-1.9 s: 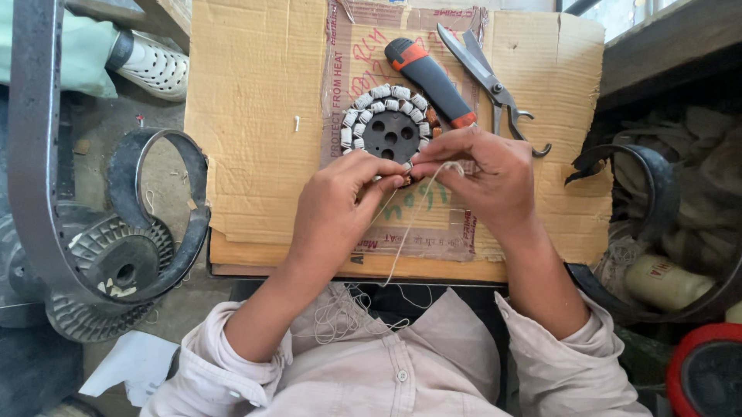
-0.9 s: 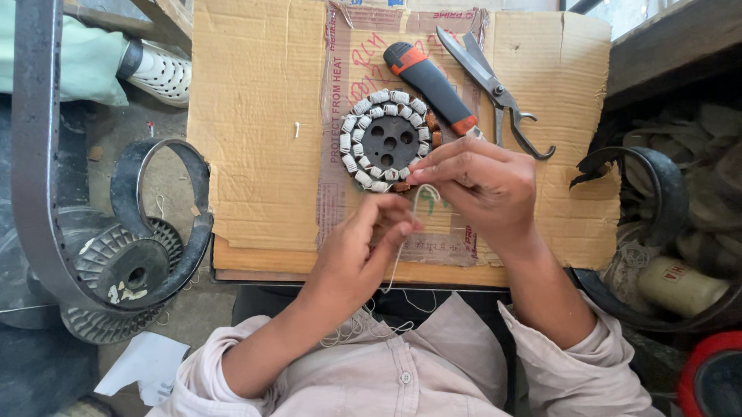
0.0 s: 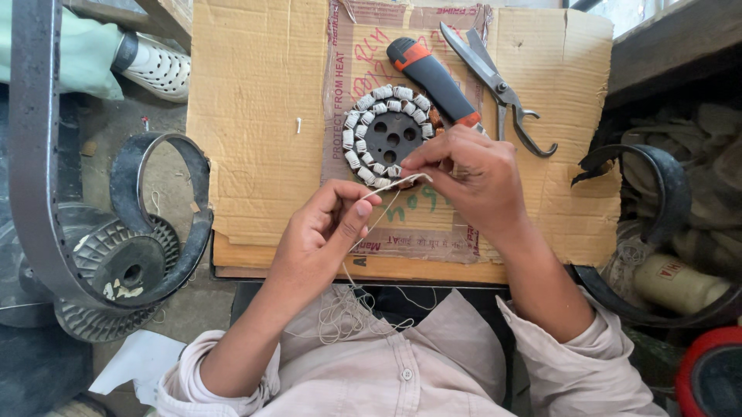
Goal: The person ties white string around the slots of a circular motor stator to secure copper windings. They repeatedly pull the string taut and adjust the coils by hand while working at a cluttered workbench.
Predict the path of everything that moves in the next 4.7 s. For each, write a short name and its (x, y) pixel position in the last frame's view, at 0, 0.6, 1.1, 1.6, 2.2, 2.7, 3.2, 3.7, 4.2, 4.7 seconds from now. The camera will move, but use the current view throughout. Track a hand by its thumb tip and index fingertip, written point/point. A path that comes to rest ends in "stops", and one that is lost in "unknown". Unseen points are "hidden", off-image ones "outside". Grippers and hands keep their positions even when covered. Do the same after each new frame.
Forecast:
white string: (383, 193) (384, 208) (383, 208) (382, 211) (386, 212) (389, 220) (439, 203) (447, 237) (437, 240) (397, 196)
left hand: (365, 206)/(374, 204) (395, 170)/(405, 163) (389, 163)/(400, 161) (390, 164)/(399, 162) (403, 161)/(408, 152) (415, 163)/(418, 156) (436, 192)/(444, 176) (419, 216)/(420, 181) (407, 228)/(401, 182) (401, 227)/(396, 177)
right hand: (417, 169)/(415, 161) (402, 168)/(417, 156) (403, 166)/(415, 155) (405, 166)/(411, 152) (411, 172)/(420, 147) (411, 204)/(414, 202) (471, 254)/(473, 249) (510, 339)/(510, 338) (508, 368)/(509, 365) (420, 199)/(430, 181)

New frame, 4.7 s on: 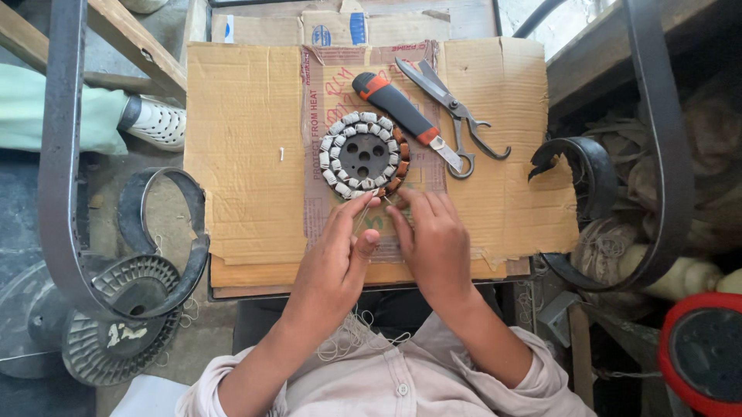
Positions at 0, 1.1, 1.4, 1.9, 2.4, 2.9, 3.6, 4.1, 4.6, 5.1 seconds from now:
white string: (371, 208) (377, 240) (395, 248) (394, 258) (372, 256) (381, 267) (378, 263) (382, 269) (370, 271) (354, 262)
left hand: (375, 231)/(368, 192) (360, 195)/(371, 178) (373, 223)/(381, 199) (359, 224)/(367, 196) (358, 235)/(375, 194) (360, 224)/(379, 195) (370, 219)/(381, 201) (361, 216)/(376, 185) (341, 242)/(367, 211) (311, 356)/(311, 344)
right hand: (393, 211)/(399, 194) (386, 280)/(386, 280) (394, 342)/(389, 331) (383, 221)/(390, 204) (389, 325)/(398, 316) (408, 336)/(403, 330) (388, 250)/(396, 243) (411, 350)/(398, 343) (379, 232)/(386, 229) (403, 359)/(413, 353)

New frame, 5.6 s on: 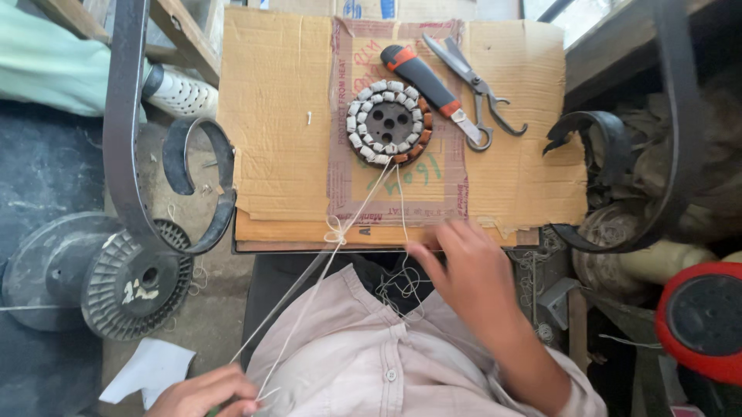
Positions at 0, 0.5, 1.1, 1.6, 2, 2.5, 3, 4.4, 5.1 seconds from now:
white string: (340, 235) (404, 236) (412, 206) (405, 224) (412, 235) (400, 252) (400, 246) (408, 227) (398, 252)
left hand: (250, 405)/(249, 398) (233, 389)/(231, 381) (401, 210)/(387, 207) (399, 244)/(387, 232) (384, 256)/(390, 261) (397, 320)/(400, 311) (381, 284)/(370, 278) (400, 210)/(397, 199) (402, 199)/(397, 190)
right hand: (413, 250)/(434, 245) (403, 297)/(413, 295) (408, 217)/(419, 214) (425, 319)/(432, 313) (426, 254)/(421, 255) (416, 198)/(423, 185) (418, 309)/(419, 301) (413, 223)/(432, 220) (405, 340)/(403, 334)

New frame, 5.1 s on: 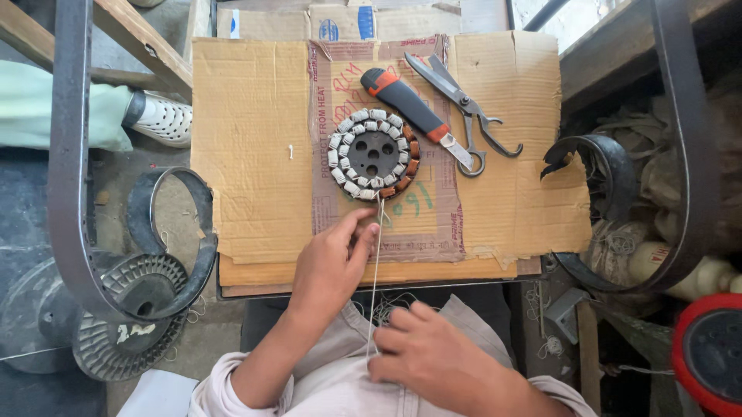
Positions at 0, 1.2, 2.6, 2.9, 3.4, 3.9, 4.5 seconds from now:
white string: (374, 284) (394, 247) (389, 207) (388, 202) (386, 199) (385, 203) (395, 322)
left hand: (375, 226)/(371, 214) (370, 212)/(370, 193) (392, 230)/(385, 222) (391, 226)/(383, 220) (391, 225)/(383, 219) (398, 228)/(388, 223) (365, 274)/(393, 252)
right hand: (386, 380)/(383, 374) (400, 273)/(411, 275) (392, 283)/(402, 280) (394, 282)/(402, 277) (393, 265)/(405, 267) (391, 269)/(404, 267) (425, 261)/(399, 224)

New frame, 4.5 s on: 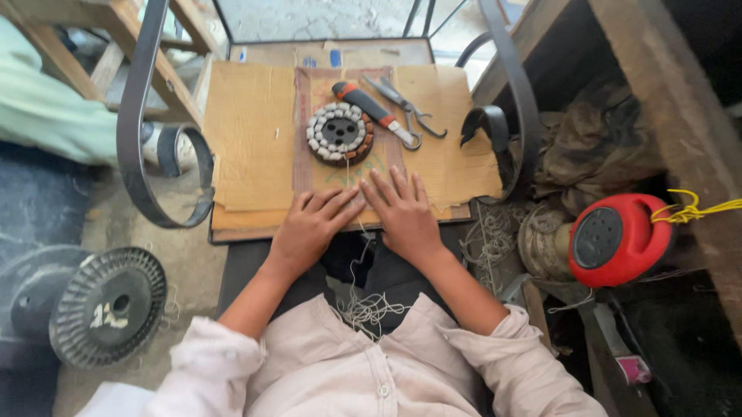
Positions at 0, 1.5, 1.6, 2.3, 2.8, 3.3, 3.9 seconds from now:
left hand: (338, 224)/(360, 198) (323, 202)/(368, 183) (324, 198)/(368, 180) (321, 194)/(366, 176) (330, 224)/(360, 198) stops
right hand: (388, 224)/(365, 180) (389, 196)/(366, 158) (392, 195)/(366, 156) (383, 190)/(365, 152) (390, 223)/(358, 180) (386, 228)/(356, 185) (386, 232)/(358, 186)

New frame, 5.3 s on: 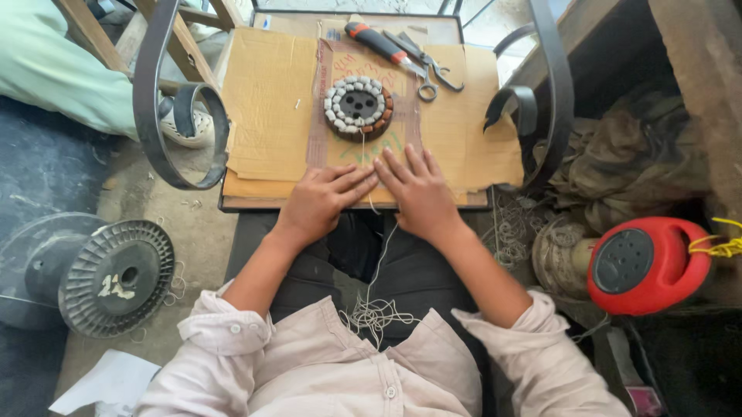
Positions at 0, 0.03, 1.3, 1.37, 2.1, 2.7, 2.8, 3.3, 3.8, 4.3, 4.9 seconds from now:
white string: (373, 303) (373, 303) (384, 282) (381, 285) (364, 293) (387, 325) (388, 335) (376, 271) (365, 241) (367, 243) (369, 237)
left hand: (340, 201)/(375, 176) (341, 201)/(376, 176) (364, 239)/(369, 225) (358, 238)/(368, 223) (429, 250)/(443, 233) (327, 224)/(329, 241) (310, 259)/(313, 271) (325, 221)/(334, 192) (354, 118)/(357, 129) (365, 136)/(362, 139) (351, 131)/(352, 136)
right hand: (402, 212)/(378, 160) (402, 212)/(378, 161) (393, 253)/(396, 232) (414, 251)/(418, 236) (479, 285)/(480, 279) (460, 240)/(471, 252) (491, 226)/(494, 243) (400, 160)/(394, 162) (372, 117)/(372, 104) (369, 127)/(371, 115) (372, 125)/(379, 120)

